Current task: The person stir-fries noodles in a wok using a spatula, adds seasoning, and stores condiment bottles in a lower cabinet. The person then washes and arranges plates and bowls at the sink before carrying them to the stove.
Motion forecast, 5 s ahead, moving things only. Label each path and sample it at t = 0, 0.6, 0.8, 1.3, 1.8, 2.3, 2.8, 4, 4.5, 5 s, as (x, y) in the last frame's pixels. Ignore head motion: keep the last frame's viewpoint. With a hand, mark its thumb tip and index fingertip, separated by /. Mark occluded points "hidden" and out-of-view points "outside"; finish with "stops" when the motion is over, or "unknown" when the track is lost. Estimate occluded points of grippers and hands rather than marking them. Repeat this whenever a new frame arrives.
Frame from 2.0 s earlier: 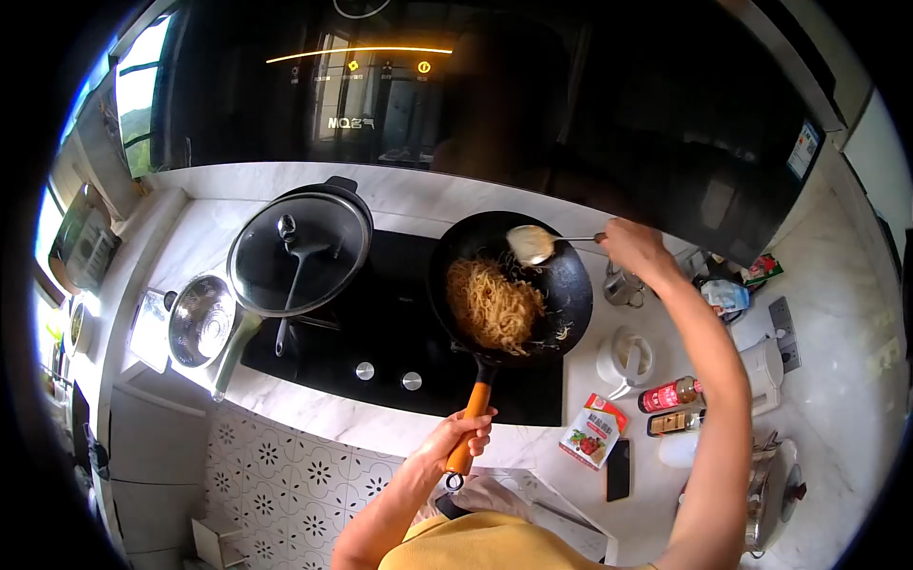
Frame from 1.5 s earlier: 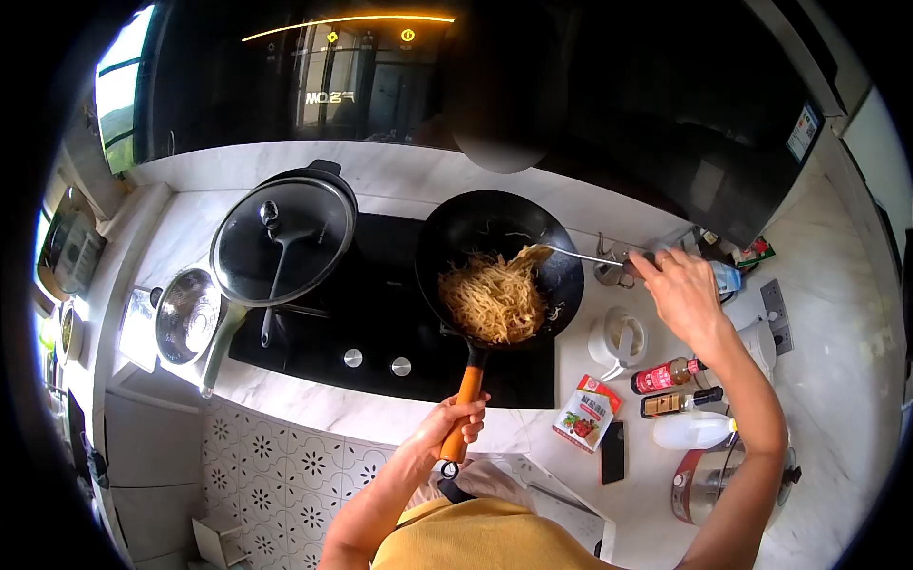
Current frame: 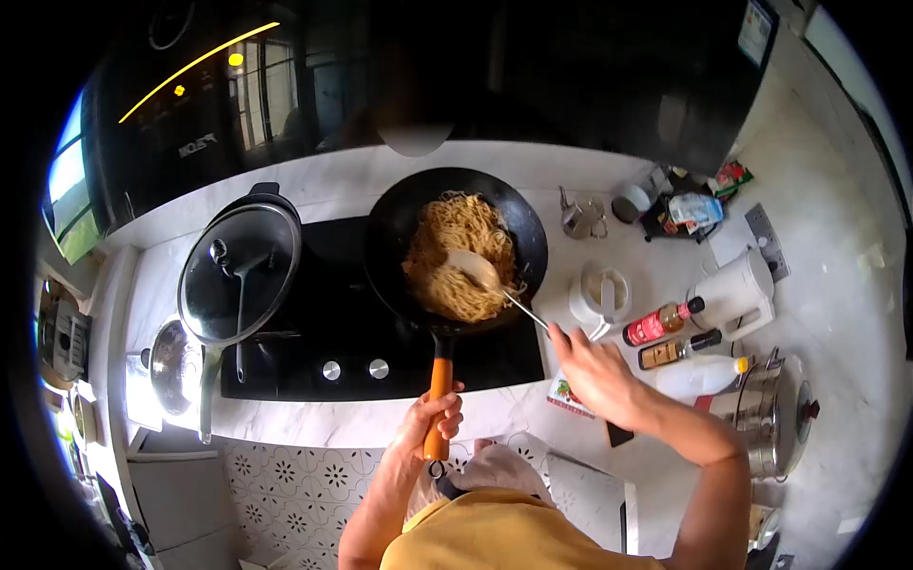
metal spatula with wooden handle: (522, 306) (527, 304) (534, 316) (499, 309) (514, 300) stops
left hand: (451, 396)/(458, 388) (450, 391)/(461, 385) (452, 391)/(462, 387) (425, 391)/(448, 390) (237, 505)/(243, 505) (168, 524)/(170, 523) unknown
right hand: (576, 358)/(560, 321) (593, 360)/(569, 321) (592, 375)/(577, 338) (529, 387)/(518, 344) (252, 478)/(234, 456) (126, 489)/(122, 485) unknown

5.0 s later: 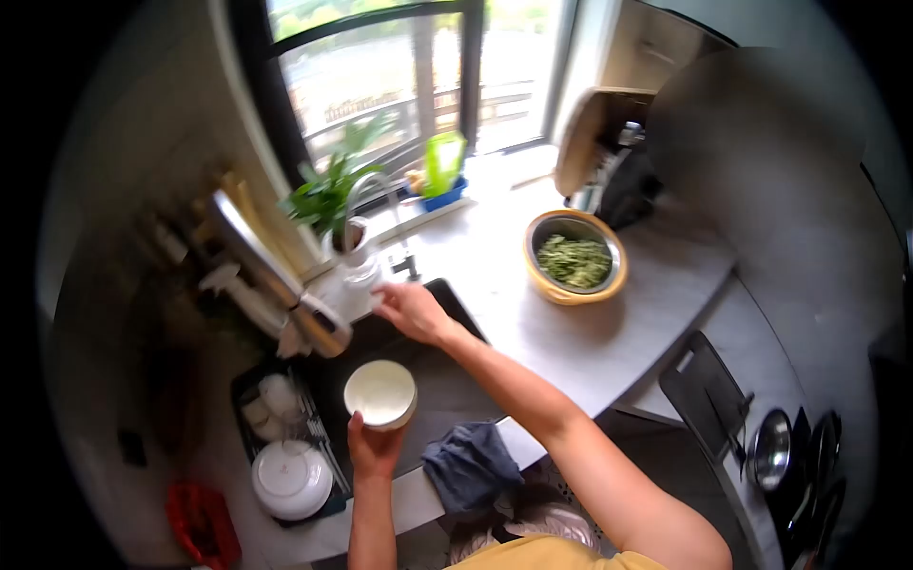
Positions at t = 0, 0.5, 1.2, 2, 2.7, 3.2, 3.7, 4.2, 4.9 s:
metal spatula with wooden handle: (817, 543) (817, 543) (817, 543) (826, 544) hidden hidden (836, 523) (841, 524) (840, 517)
small white bowl: (381, 395) (692, 475) (838, 517) hidden (850, 498) (852, 506) (819, 540) (814, 544) (795, 525)
left hand: (354, 415)/(372, 386) (669, 469)/(676, 449) (842, 504)/(835, 507) unknown
right hand: (378, 309)/(377, 296) (678, 535)/(678, 529) unknown

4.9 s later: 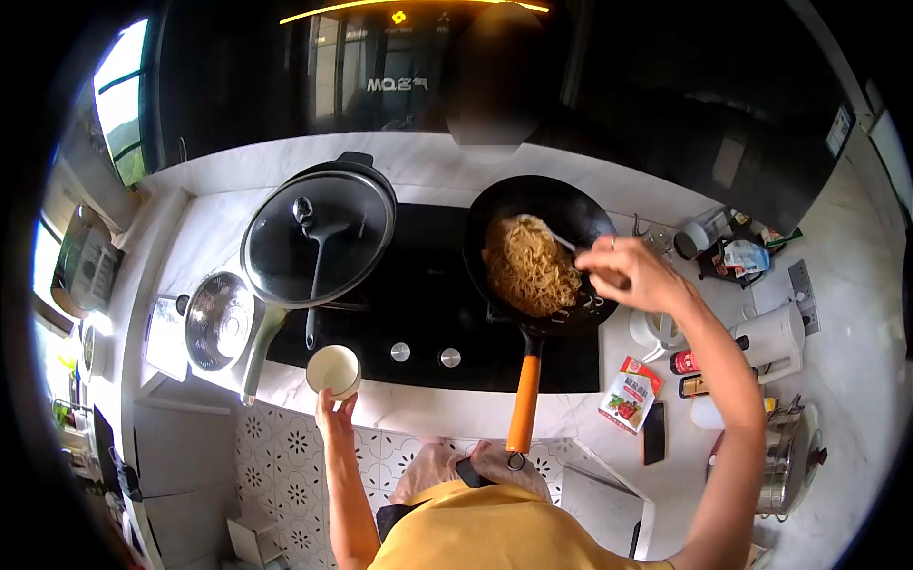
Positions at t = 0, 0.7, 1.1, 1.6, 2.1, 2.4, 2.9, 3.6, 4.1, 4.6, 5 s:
metal spatula with wooden handle: (568, 245) (615, 310) (584, 308) (565, 269) (594, 237) (644, 269) (646, 250) (600, 207) (650, 318) (616, 259) (604, 232)
small white bowl: (334, 372) (338, 340) stops
stir-fried noodles: (531, 264) (536, 275) (538, 266) (536, 247) (550, 255) (549, 255) (538, 253) (527, 269) (537, 277) (542, 240) (533, 249)
left hand: (327, 387)/(328, 378) (331, 353)/(335, 353) (477, 394)/(467, 375) (535, 421)/(516, 388) stops
right hand: (598, 281)/(588, 268) (665, 379)/(649, 368) (621, 357)/(606, 345) (574, 290)/(568, 278) (609, 239)/(611, 232) (666, 233)/(668, 248) (661, 245)/(661, 241) (618, 241)/(613, 234) (689, 391)/(676, 382) (636, 291)/(628, 283) (624, 235)/(620, 235)

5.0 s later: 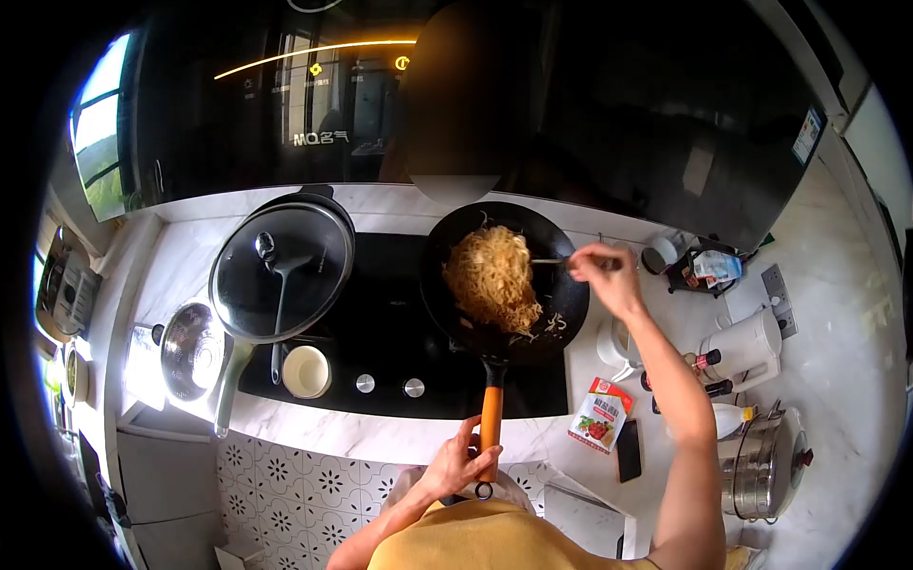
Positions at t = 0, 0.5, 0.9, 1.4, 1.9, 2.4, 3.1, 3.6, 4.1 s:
metal spatula with wooden handle: (556, 261) (530, 256) (542, 249) (569, 365) (531, 357) (535, 329) (517, 331) hidden hidden
stir-fried noodles: (492, 276) (487, 297) (489, 306) (496, 307) (503, 290) stops
left hand: (500, 451)/(482, 419) (500, 452)/(483, 422) (501, 450)/(483, 419) (501, 450)/(484, 419) (501, 450)/(483, 418) (500, 450)/(482, 418) (501, 451)/(480, 424) (274, 519)/(276, 494) (142, 506)/(145, 503)
right hand: (578, 262)/(575, 262) (557, 276)/(552, 273) (569, 293)/(565, 286) (618, 431)/(615, 423) (554, 408)/(555, 397) (560, 392)/(555, 382) (523, 402)/(520, 388) (337, 475)/(316, 460) (143, 467)/(145, 464)

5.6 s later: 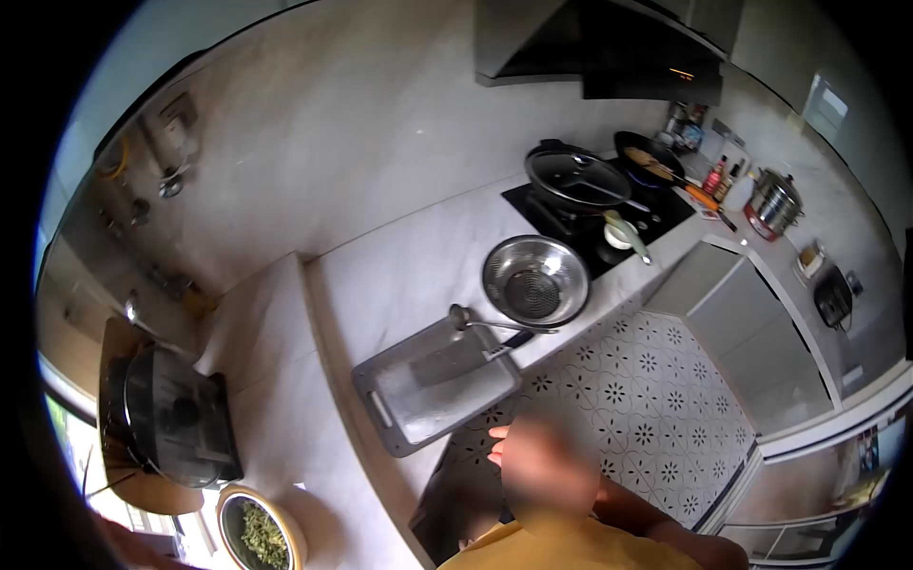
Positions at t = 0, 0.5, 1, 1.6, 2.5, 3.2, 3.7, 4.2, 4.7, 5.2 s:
small white bowl: (619, 234) (619, 234) (619, 234) (619, 235) (661, 206) (677, 178) (697, 162) (730, 140) stops
pair of dark chopsticks: hidden (805, 315) (785, 271) (748, 164) (698, 135) (702, 121) (711, 129) (748, 146) stops
right hand: (501, 457)/(509, 452) (726, 401)/(698, 363) (773, 326)/(765, 321) (757, 197)/(751, 196) (688, 150)/(684, 155) (707, 124)/(701, 127) (717, 120)/(714, 123) (739, 125)/(741, 133) (738, 124)/(738, 130) (750, 126)/(748, 136)

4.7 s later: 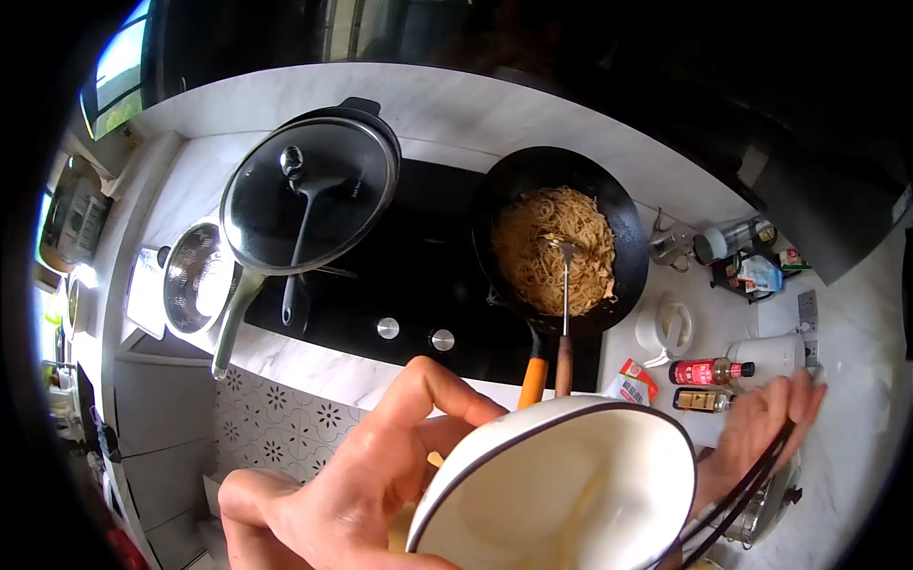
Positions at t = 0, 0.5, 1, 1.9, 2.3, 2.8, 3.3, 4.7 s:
metal spatula with wooden handle: (566, 319) (566, 319) (566, 319) (566, 319) (566, 319) (566, 319) (674, 270) (616, 207)
small white bowl: (556, 492) (688, 388) (657, 399) (728, 415) (639, 436) (450, 415) (374, 404) (352, 426)
pair of dark chopsticks: (749, 487) (759, 498) (749, 471) (759, 406) (694, 327) (719, 333) stops
left hand: outside/(463, 406) (535, 535)/(475, 401) (503, 550)/(515, 444) (544, 522)/(537, 440) (450, 457)/(433, 405) (324, 418)/(357, 371) (288, 396)/(332, 370) (284, 420)/(329, 392)
right hand: (817, 392)/(794, 415) (831, 466)/(782, 485) (812, 412)/(776, 432) (782, 424)/(770, 417) (676, 337)/(680, 328) (609, 367)/(602, 351) (692, 296)/(694, 288) (645, 247)/(644, 236)

